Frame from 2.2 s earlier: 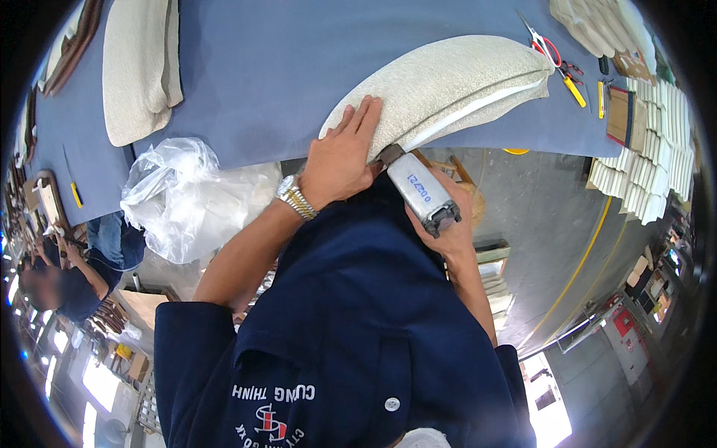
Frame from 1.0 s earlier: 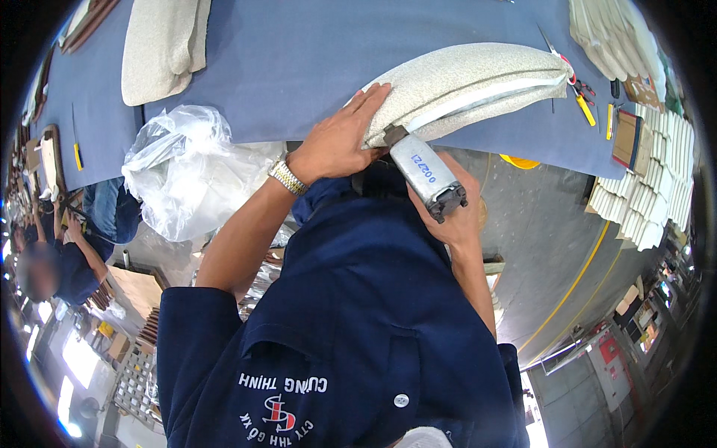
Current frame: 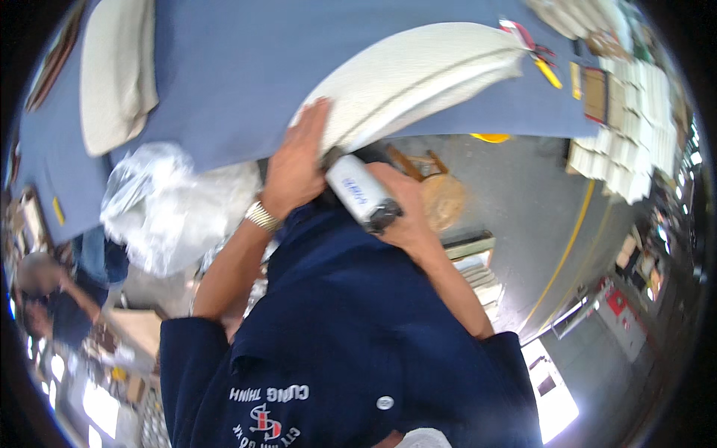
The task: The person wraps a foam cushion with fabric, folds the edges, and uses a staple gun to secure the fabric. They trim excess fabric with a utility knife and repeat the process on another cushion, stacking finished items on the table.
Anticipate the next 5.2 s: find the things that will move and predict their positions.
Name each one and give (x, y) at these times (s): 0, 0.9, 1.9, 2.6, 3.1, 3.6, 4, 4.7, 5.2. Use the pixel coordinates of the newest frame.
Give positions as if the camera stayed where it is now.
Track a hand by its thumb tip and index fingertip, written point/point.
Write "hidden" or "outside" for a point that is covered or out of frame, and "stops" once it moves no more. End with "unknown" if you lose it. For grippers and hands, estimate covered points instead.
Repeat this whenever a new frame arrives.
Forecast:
beige fabric-covered cushion: (406, 81) (324, 36) (253, 90) (258, 52) (285, 64) (336, 72) (334, 83) (361, 74) (366, 69)
silver pneumatic staple gun: (361, 190) (510, 115) (502, 70) stops
left hand: (326, 159)/(324, 100) (375, 66)/(379, 12) (326, 35)/(372, 19) (396, 35)/outside (379, 22)/outside outside outside outside outside
right hand: (355, 209)/(358, 172) (484, 104)/(499, 75) outside outside outside outside outside outside outside

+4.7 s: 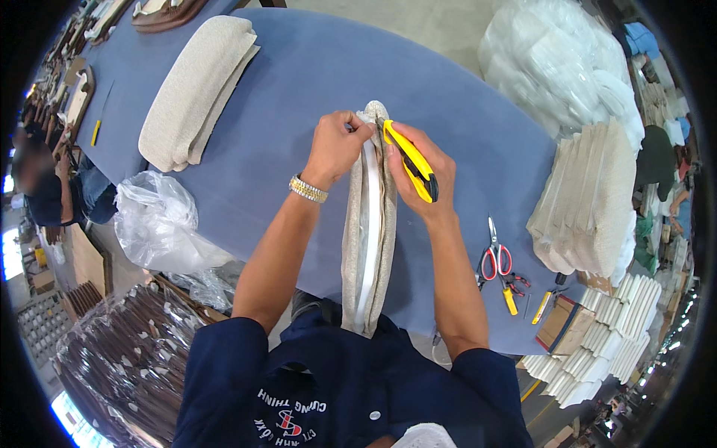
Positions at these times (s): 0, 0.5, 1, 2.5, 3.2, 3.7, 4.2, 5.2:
beige fabric-covered cushion: (370, 221) (375, 219) (369, 218) (359, 208) (363, 209) (325, 208) stops
yellow and black utility knife: (410, 161) (405, 166) (411, 178) (414, 356) (409, 366) (509, 279) (493, 277) (493, 277)
thin beige fabric strip: hidden hidden hidden (434, 254) (442, 267) (353, 194) (355, 366) (340, 382)
left hand: (373, 127)/(364, 136) (374, 127)/(366, 134) (372, 127)/(366, 134) (505, 108)/(502, 113) (532, 39)/(543, 23) (261, 233)/(270, 225) (359, 407)/(357, 406) outside
right hand: (394, 147)/(397, 125) (391, 150)/(395, 132) (395, 161)/(400, 144) (401, 341)/(408, 331) (396, 355)/(403, 344) (495, 284)/(516, 278) (340, 331)/(339, 320) (350, 380)/(355, 377)

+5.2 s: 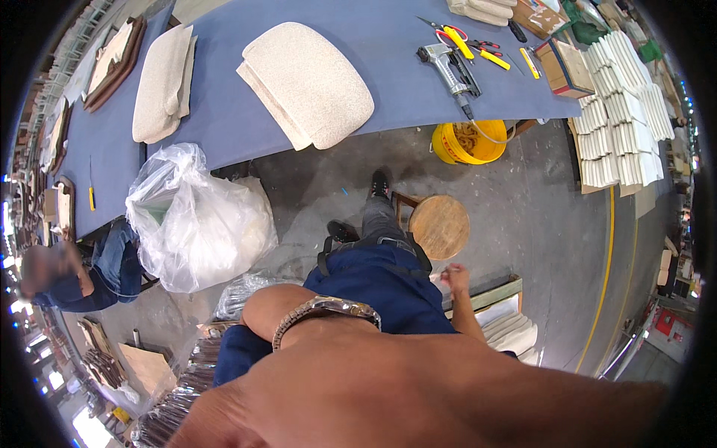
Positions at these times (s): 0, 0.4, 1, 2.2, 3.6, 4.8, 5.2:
beige fabric-covered cushion: (307, 85) (307, 85) (307, 85) (309, 56) (145, 60) (168, 52) (168, 52)
thin beige fabric strip: (438, 279) (497, 175) hidden hidden hidden hidden hidden
right hand: (446, 268)/(449, 264) (506, 183)/(515, 182) (370, 136)/(368, 139) (304, 119)/(328, 111) (157, 61)/(170, 48) (375, 244)/(371, 249) (398, 226)/(395, 230)

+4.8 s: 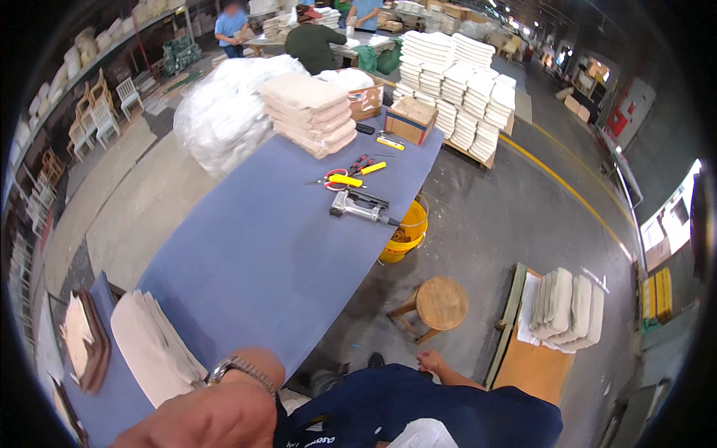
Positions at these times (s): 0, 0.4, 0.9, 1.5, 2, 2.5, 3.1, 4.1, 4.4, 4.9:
beige fabric-covered cushion: (303, 93) (303, 93) (303, 93) (303, 93) (303, 93) (303, 93) (306, 101) (287, 99) (258, 171) (267, 272)
right hand: (416, 356)/(416, 361) (418, 330)/(418, 335) (415, 293)/(413, 295) (415, 253)/(418, 252) (413, 244)/(415, 240) (452, 208)/(451, 209) (357, 98)/(357, 105) (322, 113)/(321, 116) (325, 182)/(320, 187) (334, 283)/(338, 285)

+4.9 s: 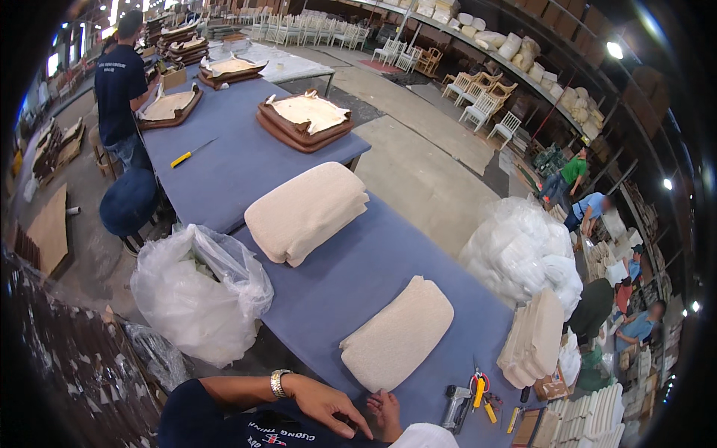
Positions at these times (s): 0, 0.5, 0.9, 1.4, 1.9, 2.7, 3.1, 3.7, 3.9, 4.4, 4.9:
beige fabric-covered cushion: (398, 334) (392, 331) (407, 334) (424, 335) (383, 323) (395, 324) (445, 317) (369, 298) (379, 303) (400, 305) (404, 305)
left hand: (348, 437)/(372, 436) (363, 417)/(386, 409) (355, 388)/(373, 356) (403, 356)/(415, 321) (362, 339)/(353, 307) (334, 347)/(329, 320) (446, 327)/(437, 296) (395, 260)/(382, 256) (408, 269)/(405, 263) (425, 293)/(435, 267) (441, 280)/(446, 269)
right hand: (383, 391)/(380, 394) (386, 376)/(382, 376) (393, 364)/(401, 362) (458, 317)/(460, 304) (416, 302)/(408, 306) (471, 296)/(446, 300) (498, 286)/(485, 289) (402, 317)/(417, 287) (407, 315)/(420, 288) (437, 299)/(448, 275) (453, 281)/(454, 274)

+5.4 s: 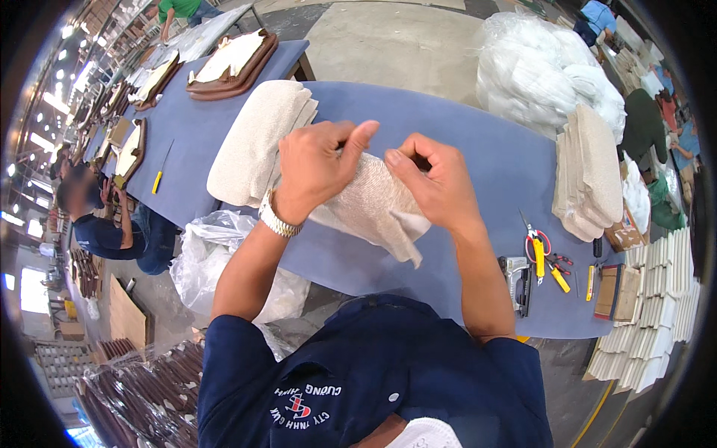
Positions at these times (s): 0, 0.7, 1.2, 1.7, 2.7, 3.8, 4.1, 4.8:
beige fabric-covered cushion: (370, 202) (346, 191) (361, 194) (415, 210) (412, 235) (431, 186) (440, 215) (460, 195)
left hand: (368, 129)/(353, 143) (314, 136)/(333, 115) (346, 104)/(368, 116) (409, 223)/(392, 170) (417, 247)/(394, 201) (425, 167)/(416, 139) (447, 224)/(440, 180) (439, 225)/(428, 180)
right hand: (391, 157)/(395, 167) (353, 147)/(340, 113) (380, 223)/(394, 179) (455, 197)/(449, 211) (412, 175)/(434, 210) (445, 122)/(451, 150) (450, 170)/(460, 195) (512, 148)/(499, 171)

